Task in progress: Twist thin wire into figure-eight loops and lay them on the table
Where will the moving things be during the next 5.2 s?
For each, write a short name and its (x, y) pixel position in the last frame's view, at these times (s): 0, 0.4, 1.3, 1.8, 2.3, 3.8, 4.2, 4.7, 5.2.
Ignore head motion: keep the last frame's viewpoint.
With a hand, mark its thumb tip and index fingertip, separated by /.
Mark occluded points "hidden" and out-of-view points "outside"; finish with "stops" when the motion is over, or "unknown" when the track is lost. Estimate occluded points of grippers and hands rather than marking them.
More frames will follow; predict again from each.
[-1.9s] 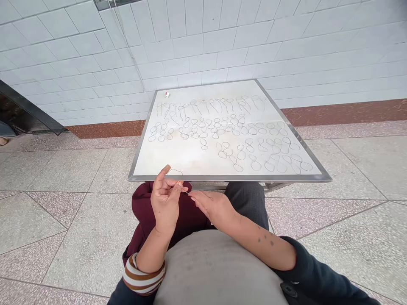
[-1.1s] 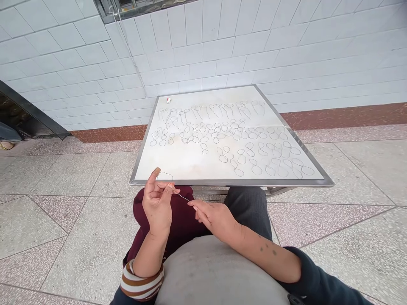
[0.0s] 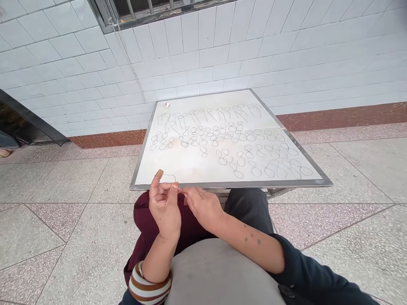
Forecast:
thin wire loop with stem: (176, 185) (176, 184) (167, 185) (180, 189) (184, 188) (186, 191) (174, 187) (175, 189) (182, 189)
left hand: (176, 184)/(160, 172) (177, 183)/(162, 171) (167, 183)/(152, 169) (180, 186)/(166, 169) (186, 191)/(174, 174) (185, 190)/(171, 176) (174, 187)/(157, 174) (173, 188)/(159, 174) (182, 191)/(167, 177)
right hand: (187, 195)/(184, 197) (189, 196)/(182, 194) (196, 213)/(186, 208) (187, 198)/(186, 201) (191, 199)/(189, 199) (191, 204)/(188, 209) (188, 210)/(188, 217) (190, 194)/(184, 201) (186, 197)/(184, 205)

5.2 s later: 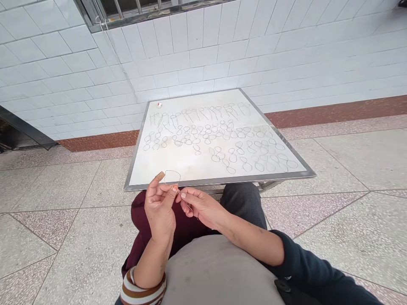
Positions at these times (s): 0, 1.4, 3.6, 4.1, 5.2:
thin wire loop with stem: (176, 186) (174, 180) (231, 136) hidden hidden
left hand: (176, 187)/(162, 175) (173, 178)/(157, 169) unknown
right hand: (181, 193)/(179, 202) (195, 193)/(188, 193) (236, 139)/(232, 143) (190, 185)/(188, 189) (216, 159)/(215, 161)

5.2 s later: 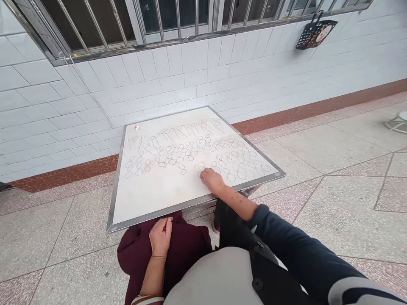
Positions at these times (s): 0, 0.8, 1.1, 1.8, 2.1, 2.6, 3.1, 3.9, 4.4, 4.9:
thin wire loop with stem: (202, 170) (183, 210) (184, 218) (186, 223) (187, 222) (188, 216) (193, 227) (189, 222) (189, 224) (192, 226)
left hand: (170, 221)/(173, 221) (176, 218)/(167, 203) (176, 220)/(166, 205) (179, 222)/(170, 208) (181, 221)/(170, 207) (184, 221)/(175, 207) (187, 224)/(176, 207) (182, 222)/(172, 206) (184, 223)/(172, 208) (188, 224)/(175, 207)
right hand: (203, 176)/(202, 179) (192, 208)/(193, 212) (192, 216)/(194, 219) (191, 233)/(195, 233) (192, 234)/(194, 234) (195, 223)/(194, 228) (196, 223)/(193, 227) (197, 234)/(192, 230) (194, 234)/(187, 230) (196, 220)/(189, 220)

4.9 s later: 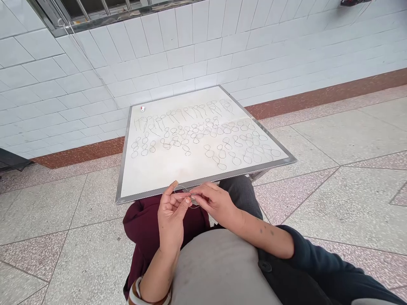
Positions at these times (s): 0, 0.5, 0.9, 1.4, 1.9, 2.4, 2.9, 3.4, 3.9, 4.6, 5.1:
thin wire loop with stem: (191, 200) (191, 197) (182, 196) (156, 182) (169, 182) (175, 181) (184, 196) (193, 201) (191, 203) (191, 200) (188, 198)
left hand: (187, 198)/(176, 183) (185, 194)/(180, 184) (175, 189)/(165, 177) (155, 181)/(144, 171) (168, 179)/(157, 167) (173, 178)/(163, 167) (183, 186)/(168, 170) (193, 196)/(181, 179) (187, 191)/(177, 178) (189, 192)/(180, 179) (188, 194)/(179, 180)
right hand: (195, 195)/(189, 195) (197, 193)/(193, 193) (197, 197)/(190, 194) (195, 206)/(190, 208) (179, 199)/(177, 197) (182, 199)/(173, 195) (184, 184)/(180, 179) (189, 181)/(181, 180) (190, 183)/(182, 182) (191, 181)/(184, 182) (192, 180)/(186, 179)

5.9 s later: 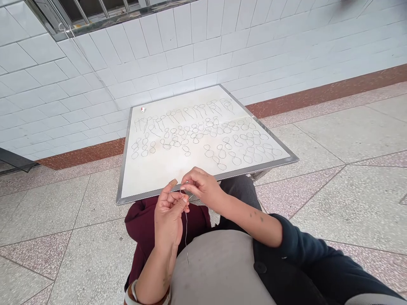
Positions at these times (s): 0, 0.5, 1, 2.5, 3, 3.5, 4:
thin wire loop with stem: (184, 202) (180, 201) (180, 200) (180, 198) (185, 200) (181, 193) (183, 195)
left hand: (187, 197)/(175, 182) (179, 196)/(169, 181) (178, 196)/(170, 183) (179, 193)/(169, 184) (182, 196)/(178, 185) stops
right hand: (182, 186)/(183, 186) (185, 196)/(180, 183) (183, 196)/(182, 182) (184, 189)/(186, 187) (187, 185)/(181, 184) (186, 192)/(181, 189) (185, 190)/(181, 194)

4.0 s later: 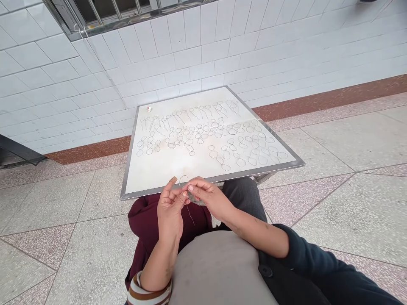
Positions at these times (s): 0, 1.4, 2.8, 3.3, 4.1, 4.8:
thin wire loop with stem: (186, 191) (176, 189) (172, 192) (160, 189) (163, 192) (169, 182)
left hand: (186, 192)/(176, 179) (175, 190)/(163, 180) (171, 188)/(158, 179) (157, 187)/(143, 178) (160, 190)/(146, 180) (180, 195)/(164, 181)
right hand: (190, 186)/(185, 190) (183, 199)/(177, 198) (184, 205)/(178, 207) (187, 212)/(183, 218) (183, 212)/(176, 212) (187, 204)/(182, 204)

